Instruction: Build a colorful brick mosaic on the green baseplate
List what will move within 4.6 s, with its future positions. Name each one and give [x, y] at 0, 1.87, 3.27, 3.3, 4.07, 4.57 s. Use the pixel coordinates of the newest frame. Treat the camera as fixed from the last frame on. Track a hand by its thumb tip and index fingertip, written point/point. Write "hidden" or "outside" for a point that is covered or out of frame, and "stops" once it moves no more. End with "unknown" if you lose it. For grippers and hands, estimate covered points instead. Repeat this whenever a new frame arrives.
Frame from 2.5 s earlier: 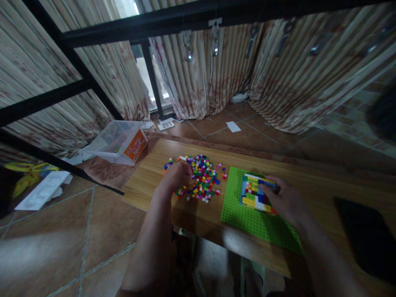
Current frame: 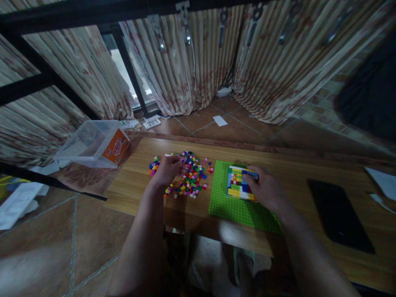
right hand: [245, 174]/[245, 169] [241, 171]/[242, 168] [236, 164]/[232, 162] [233, 164]/[229, 163] [211, 170]/[212, 175] [201, 173]/[200, 175]

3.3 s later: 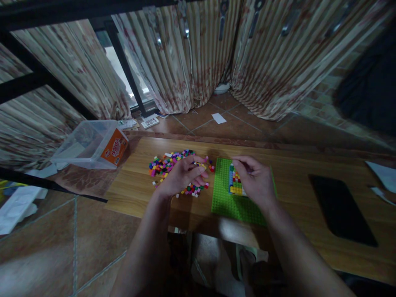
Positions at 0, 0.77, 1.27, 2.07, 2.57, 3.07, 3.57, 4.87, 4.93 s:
left hand: [206, 169]/[204, 164] [218, 177]/[214, 177] [180, 173]/[179, 175] [169, 167]/[169, 172] [169, 166]/[172, 170] [178, 168]/[181, 172] [185, 173]/[190, 172] [191, 172]/[197, 175] [192, 172]/[196, 175]
right hand: [235, 162]/[230, 161] [213, 169]/[214, 174] [202, 172]/[201, 173] [204, 191]/[201, 188] [204, 171]/[198, 167] [199, 172]/[194, 169] [200, 173]/[194, 169] [197, 171]/[195, 173] [197, 172]/[195, 173]

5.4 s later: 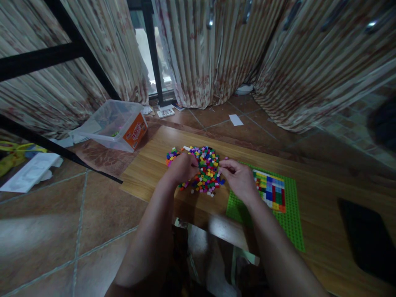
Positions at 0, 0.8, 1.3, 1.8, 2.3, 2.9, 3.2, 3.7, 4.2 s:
left hand: [195, 170]/[198, 172] [196, 165]/[196, 171] [198, 164]/[196, 170] [219, 167]/[218, 173] [222, 167]/[219, 167] [204, 167]/[205, 169] [195, 168]/[198, 169] [171, 168]/[175, 164] [177, 165]/[174, 165]
right hand: [221, 169]/[218, 166] [224, 181]/[221, 178] [217, 184]/[216, 178] [216, 174]/[211, 167] [218, 171]/[217, 164] [215, 172]/[214, 171] [210, 173]/[207, 173] [216, 172]/[211, 173] [217, 170]/[212, 172]

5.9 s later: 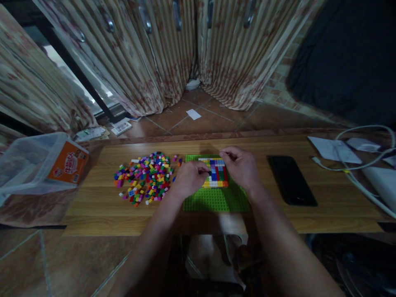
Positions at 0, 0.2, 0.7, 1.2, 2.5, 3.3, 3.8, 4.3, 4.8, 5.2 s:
small pale brick: hidden hidden hidden hidden hidden hidden hidden hidden [166, 169] [202, 173]
left hand: [206, 174]/[211, 173] [205, 173]/[209, 174] [205, 173]/[209, 174] [200, 170]/[204, 175] [203, 173]/[206, 175] [178, 168]/[184, 170] [130, 183]/[132, 180] [132, 181]/[135, 179] [165, 170]/[167, 172] [200, 178]/[205, 174]
right hand: [221, 153]/[218, 155] [221, 154]/[218, 156] [212, 173]/[208, 172] [208, 171]/[206, 171] [213, 169]/[212, 169] [213, 165]/[216, 166] [213, 163]/[216, 164] [213, 162]/[214, 165] [215, 159]/[213, 163] [215, 160]/[213, 163]

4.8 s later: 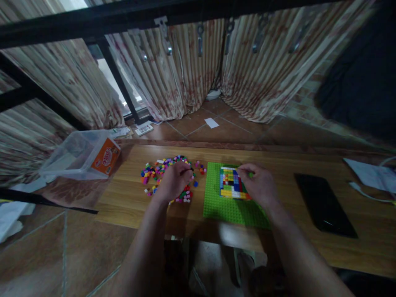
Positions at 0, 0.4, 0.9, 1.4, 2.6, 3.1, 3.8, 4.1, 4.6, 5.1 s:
small pale brick: [191, 172] [226, 181] [230, 178] [229, 181] [232, 182] [231, 180] hidden hidden hidden hidden
left hand: [191, 173]/[191, 175] [224, 185]/[229, 183] [228, 178]/[229, 183] [225, 180]/[225, 187] [228, 182]/[229, 186] [227, 183]/[231, 186] [166, 163]/[169, 159] [180, 158]/[183, 153] [178, 164]/[182, 163] [216, 173]/[220, 174]
right hand: [240, 169]/[238, 173] [241, 170]/[237, 173] [231, 181]/[228, 178] [234, 184]/[231, 183] [235, 181]/[234, 180] [234, 181]/[233, 182] [241, 170]/[240, 172] [238, 170]/[237, 173] [235, 170]/[234, 174] [241, 169]/[237, 171]

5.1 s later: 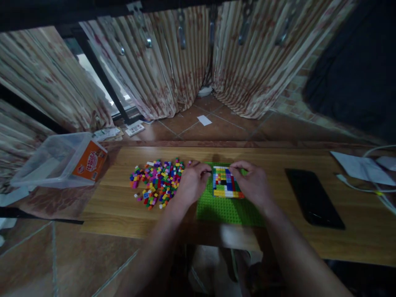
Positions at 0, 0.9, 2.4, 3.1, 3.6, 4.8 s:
left hand: [208, 174]/[211, 175] [214, 175]/[216, 169] [142, 173]/[148, 169] [145, 178]/[149, 174] [152, 168]/[154, 166] [179, 168]/[182, 166]
right hand: [232, 168]/[229, 170] [223, 171]/[226, 162] [222, 173]/[224, 168] stops

